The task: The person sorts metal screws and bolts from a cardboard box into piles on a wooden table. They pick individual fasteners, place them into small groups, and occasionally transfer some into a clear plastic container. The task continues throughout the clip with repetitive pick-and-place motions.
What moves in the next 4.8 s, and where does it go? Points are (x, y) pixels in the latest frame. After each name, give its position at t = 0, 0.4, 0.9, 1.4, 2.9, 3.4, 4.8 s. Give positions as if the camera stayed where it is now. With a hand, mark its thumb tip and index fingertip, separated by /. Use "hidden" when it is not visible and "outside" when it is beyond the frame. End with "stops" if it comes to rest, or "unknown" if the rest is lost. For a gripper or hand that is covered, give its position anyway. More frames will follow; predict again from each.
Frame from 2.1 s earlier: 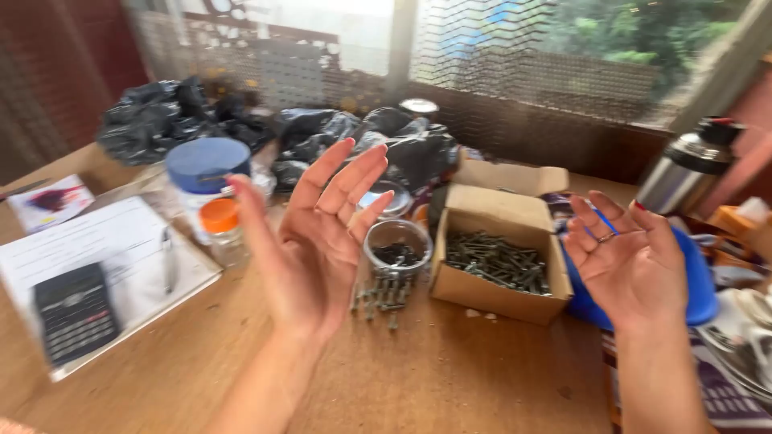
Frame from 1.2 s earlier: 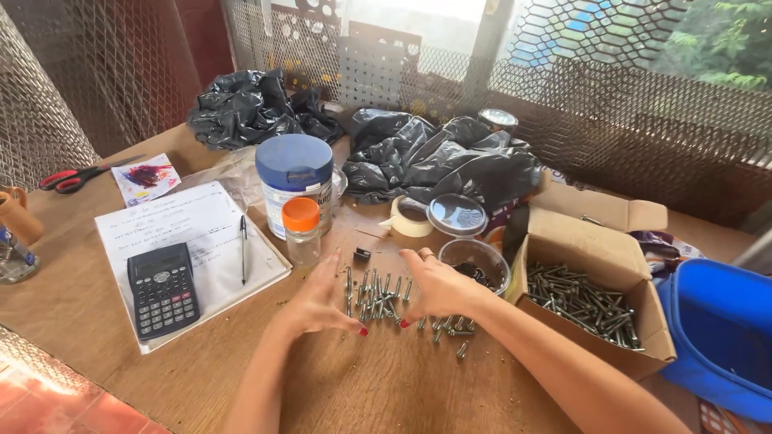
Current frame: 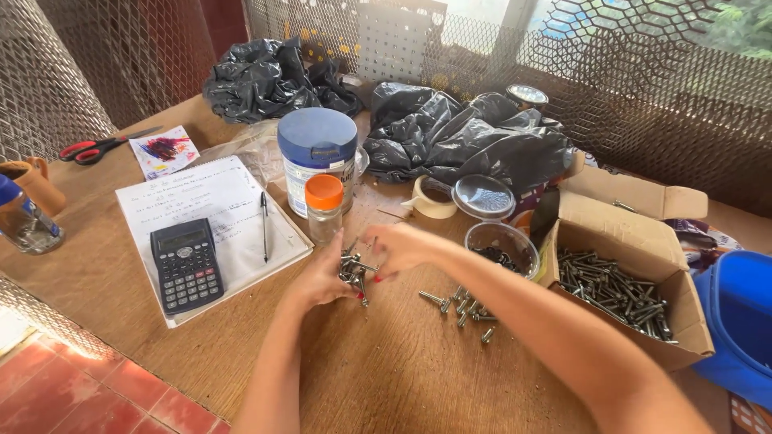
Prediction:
bunch of silver screws: (353, 270) (373, 281) (374, 273) (373, 286) stops
small bunch of silver screws: (464, 309) (472, 321) (467, 328) (487, 310) (512, 323) stops
silver screw: hidden hidden hidden hidden (549, 280) (488, 285) (405, 244)
left hand: (362, 303)/(339, 228) (379, 290)/(377, 246) (375, 276)/(380, 255) (489, 378)/(464, 290) (529, 321)/(535, 298) (479, 284)/(479, 273) (397, 240)/(395, 227)
right hand: (379, 283)/(365, 245) (427, 302)/(429, 295) (468, 306)/(461, 299) (512, 364)/(520, 323) (570, 290)/(557, 280) (572, 288)/(561, 272) (580, 299)/(576, 282)

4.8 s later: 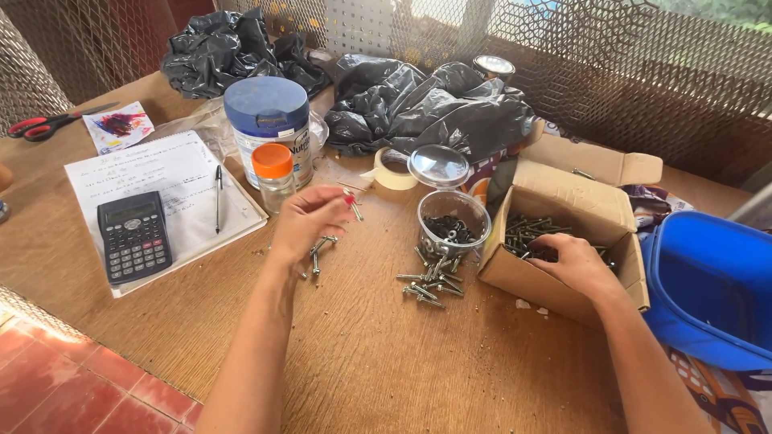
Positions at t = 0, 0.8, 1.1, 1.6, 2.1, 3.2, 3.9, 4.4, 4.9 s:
silver hex bolt: hidden hidden (556, 243) (482, 300) (479, 321) (497, 321) (487, 319) (492, 322) (466, 300)
left hand: (346, 203)/(345, 192) (428, 257)/(423, 244) (442, 269)/(444, 258) (456, 277)/(459, 263) (477, 320)/(484, 306) (464, 297)/(460, 289) (286, 225)/(292, 224) (327, 224)/(323, 221) (454, 280)/(453, 262)
right hand: (534, 261)/(532, 245) (537, 253)/(535, 242) (577, 226)/(580, 209) (497, 293)/(490, 280) (493, 305)/(485, 299) (552, 250)/(551, 247) (498, 306)/(498, 308) (504, 311)/(499, 315) (477, 293)/(475, 275)

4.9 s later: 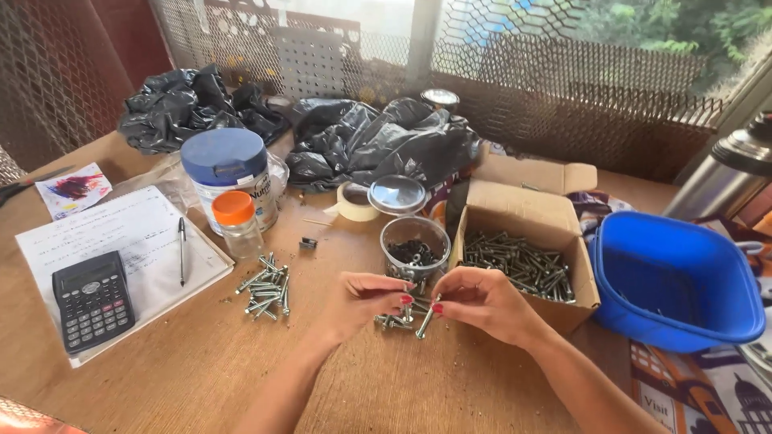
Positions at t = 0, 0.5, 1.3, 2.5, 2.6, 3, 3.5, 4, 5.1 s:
silver hex bolt: (426, 319) (449, 324) (474, 344) stops
silver screw: hidden hidden hidden hidden hidden (493, 227) (429, 308) hidden hidden
left hand: (412, 301)/(410, 284) (377, 293)/(380, 280) (285, 260)/(274, 244) (414, 305)/(413, 293) (416, 307)/(415, 294) (400, 296)/(402, 288) (423, 306)/(430, 296) (395, 293)/(397, 278) (366, 266)/(362, 264)
right hand: (436, 311)/(432, 294) (461, 323)/(453, 309) (485, 339)/(477, 330) (507, 257)/(507, 250) (506, 256)/(508, 249) (509, 231)/(506, 226) (442, 299)/(441, 297) (467, 276)/(463, 266) (511, 264)/(511, 256)

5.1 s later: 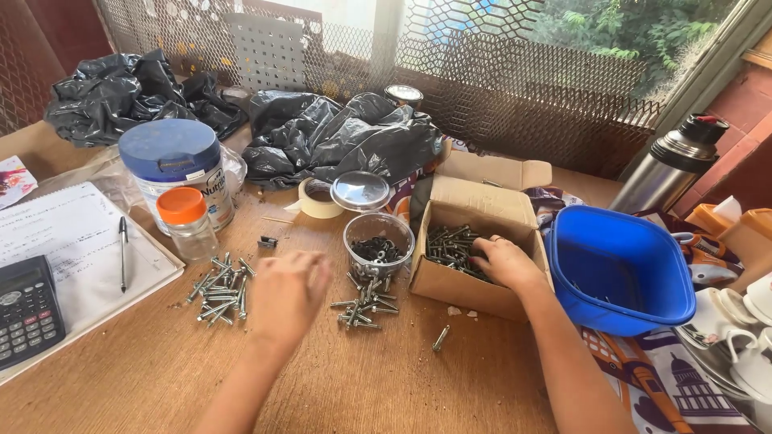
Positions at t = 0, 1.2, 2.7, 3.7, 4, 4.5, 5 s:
silver screw: hidden hidden hidden (434, 235) (393, 287) (382, 286) hidden
left hand: (329, 264)/(326, 262) (368, 286)/(371, 278) (368, 303)/(363, 295) (378, 291)/(385, 282) (383, 290)/(384, 279) (378, 293)/(384, 283) (362, 307)/(365, 307)
right hand: (474, 259)/(474, 251) (395, 303)/(384, 298) (481, 263)/(480, 251) (441, 250)/(436, 238) (403, 299)/(395, 280) (439, 257)/(436, 228) (462, 253)/(458, 240)

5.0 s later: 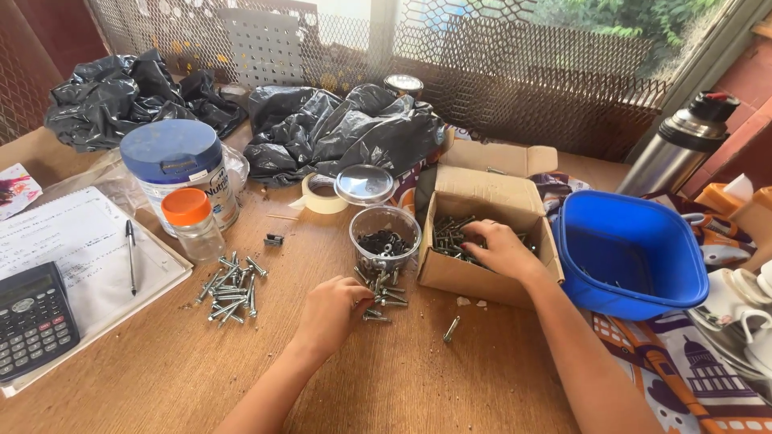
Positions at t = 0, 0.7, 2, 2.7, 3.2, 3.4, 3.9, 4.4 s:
silver screw: hidden hidden hidden (291, 259) (267, 265) (256, 269) hidden hidden
left hand: (367, 303)/(370, 302) (374, 297)/(371, 290) (307, 271)/(310, 268) (283, 270)/(291, 259) (252, 279)/(261, 276) (233, 280)/(239, 275) (291, 261)/(284, 258) (317, 285)/(310, 283)
right hand: (466, 244)/(462, 231) (440, 221)/(440, 218) (453, 242)/(445, 231) (487, 226)/(478, 215) (487, 233)/(478, 228) (487, 233)/(478, 228) (500, 229)/(498, 221) (475, 240)/(466, 234)

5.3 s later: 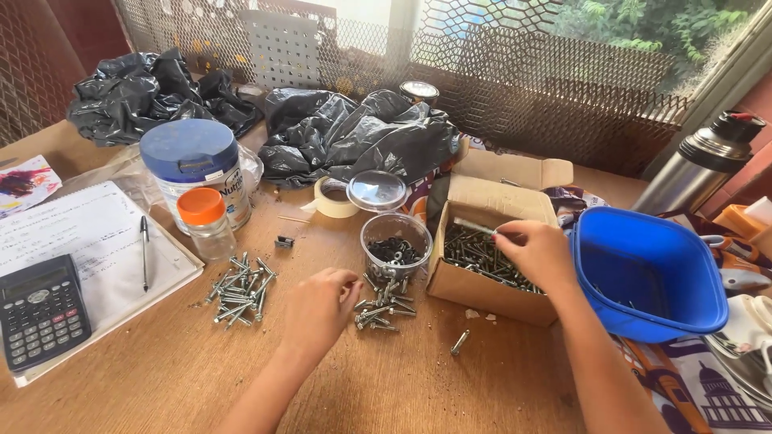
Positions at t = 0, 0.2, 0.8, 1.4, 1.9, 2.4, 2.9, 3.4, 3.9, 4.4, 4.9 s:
silver hex bolt: (474, 225) (457, 225) (419, 309) (493, 344) (486, 347) (481, 350) stops
silver screw: hidden hidden hidden hidden hidden hidden hidden hidden (480, 254) (416, 302) (365, 270)
left hand: (361, 290)/(358, 285) (386, 298)/(391, 284) (418, 316)/(421, 304) (432, 334)/(430, 329) (421, 327)/(422, 320) (420, 328)/(419, 319) (419, 329)/(418, 321) (418, 327)/(417, 322) (415, 319)/(419, 307) (409, 300)/(409, 288) (360, 264)/(361, 255)
right hand: (495, 238)/(498, 229) (481, 245)/(477, 234) (430, 310)/(420, 289) (492, 336)/(497, 337) (494, 338)/(502, 341) (502, 325)/(510, 325) (508, 259)/(509, 255) (510, 270)/(509, 259) (513, 262)/(493, 259) (432, 322)/(417, 315) (458, 310)/(440, 283)

